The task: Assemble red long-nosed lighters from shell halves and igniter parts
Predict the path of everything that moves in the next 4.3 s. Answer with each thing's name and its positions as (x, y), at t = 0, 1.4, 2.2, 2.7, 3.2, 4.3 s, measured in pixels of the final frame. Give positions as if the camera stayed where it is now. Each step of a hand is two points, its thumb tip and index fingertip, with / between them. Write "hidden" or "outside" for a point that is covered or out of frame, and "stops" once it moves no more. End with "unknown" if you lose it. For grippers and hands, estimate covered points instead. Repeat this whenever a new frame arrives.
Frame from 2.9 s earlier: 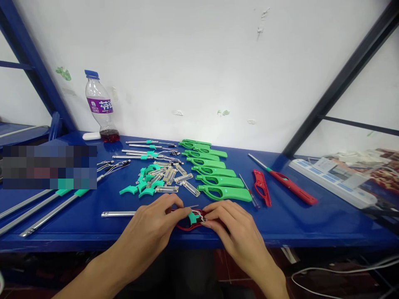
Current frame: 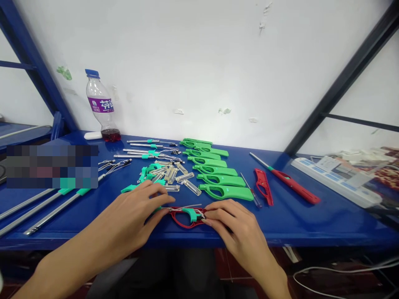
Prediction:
left hand: (168, 205)/(175, 206) (173, 206)/(176, 211) (177, 202)/(175, 211) (175, 201)/(175, 208) (175, 202)/(175, 209) (176, 214)/(194, 215)

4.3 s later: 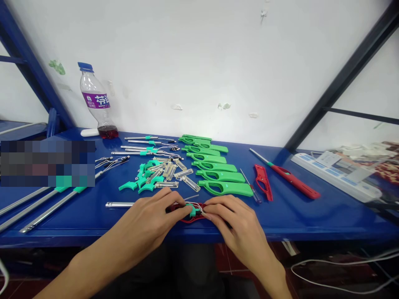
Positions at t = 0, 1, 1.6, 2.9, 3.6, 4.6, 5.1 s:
left hand: (176, 211)/(194, 212) (175, 208)/(195, 207) (174, 209)/(195, 208) (160, 205)/(191, 202) (172, 202)/(179, 205) stops
right hand: (208, 214)/(203, 215) (204, 212)/(202, 216) (204, 217)/(203, 222) (203, 220)/(200, 218) (203, 221)/(188, 209) (202, 220)/(190, 205) (202, 220)/(190, 206)

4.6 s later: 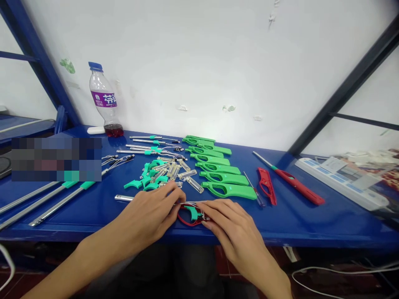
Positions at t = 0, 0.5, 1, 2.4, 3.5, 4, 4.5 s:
small clear lighter gas tank: hidden hidden hidden (184, 175) (187, 173) (188, 177) (196, 180)
left hand: (177, 201)/(182, 207) (175, 201)/(183, 204) (176, 203)/(186, 207) (150, 176)/(157, 178) (148, 174)/(151, 177) (153, 174)/(155, 179) (152, 173)/(156, 181)
right hand: (206, 220)/(194, 205) (206, 220)/(194, 206) (206, 221)/(192, 209) (191, 182)/(188, 179) (200, 170)/(189, 165) (190, 179)/(185, 181) (190, 181)/(189, 181)

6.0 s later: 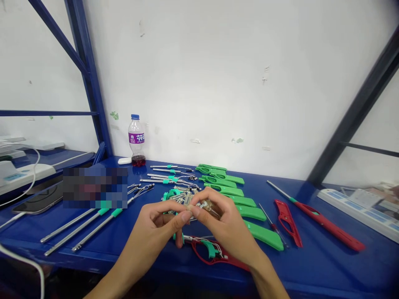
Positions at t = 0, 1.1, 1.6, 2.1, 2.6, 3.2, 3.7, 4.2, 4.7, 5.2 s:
small clear lighter gas tank: (204, 207) (207, 216) (207, 212) (201, 215) (197, 218) (196, 220) (196, 219) (213, 219) (231, 224) (225, 225)
left hand: (194, 211)/(192, 222) (188, 215)/(194, 224) (187, 216)/(194, 223) (181, 215)/(191, 221) (177, 216)/(188, 223) (178, 218)/(185, 229) (179, 216)/(182, 232) (193, 221)/(200, 224) (198, 240)/(205, 240) (184, 237)/(190, 243)
right hand: (189, 205)/(189, 210) (194, 217)/(182, 212) (196, 212)/(183, 200) (191, 216)/(176, 203) (187, 223)/(172, 213) (187, 224)/(175, 217) (187, 222)/(181, 232) (201, 220)/(189, 216) (222, 233)/(222, 230) (217, 232)/(225, 238)

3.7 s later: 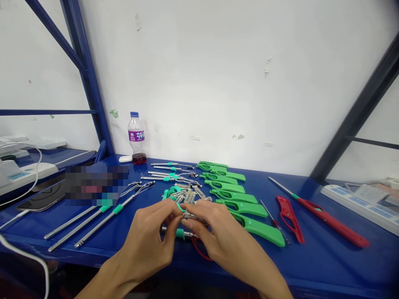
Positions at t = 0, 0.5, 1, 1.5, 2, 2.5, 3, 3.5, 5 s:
open red lighter shell with green trigger and metal nozzle: (199, 246) (199, 246) (212, 245) (209, 246) (207, 246) stops
small clear lighter gas tank: (195, 216) (212, 216) (232, 221) (226, 222) (220, 226) (218, 223) stops
left hand: (178, 213)/(181, 229) (192, 218)/(200, 221) (198, 237)/(205, 236) (184, 234)/(191, 240) (185, 232)/(188, 242) (183, 233)/(184, 241) (182, 230)/(192, 241) (183, 229)/(192, 243) (197, 223)/(204, 231)
right hand: (186, 219)/(181, 229) (200, 217)/(188, 214) (223, 230)/(222, 227) (218, 229)/(225, 235) (210, 232)/(213, 234) (207, 229)/(215, 235) (209, 232)/(216, 240) (206, 228)/(214, 235) (203, 229)/(211, 233)

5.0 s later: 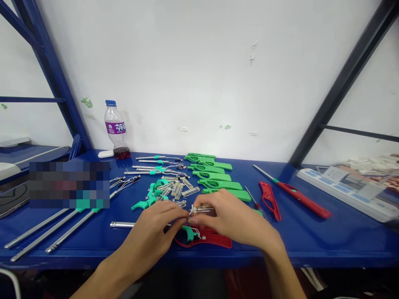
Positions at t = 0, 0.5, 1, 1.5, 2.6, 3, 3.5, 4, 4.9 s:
left hand: (183, 213)/(190, 221) (188, 211)/(194, 210) (187, 213)/(196, 212) (187, 213)/(198, 210) (188, 215)/(196, 213) (187, 217)/(196, 220) (187, 216)/(197, 218) (184, 215)/(195, 219) (186, 212)/(191, 215)
right hand: (189, 219)/(197, 222) (201, 217)/(202, 219) (198, 218)/(197, 218) (199, 218)/(198, 218) (197, 220)/(198, 221) (197, 223)/(203, 226) (196, 224)/(201, 227) (195, 226)/(203, 229) (200, 216)/(202, 217)

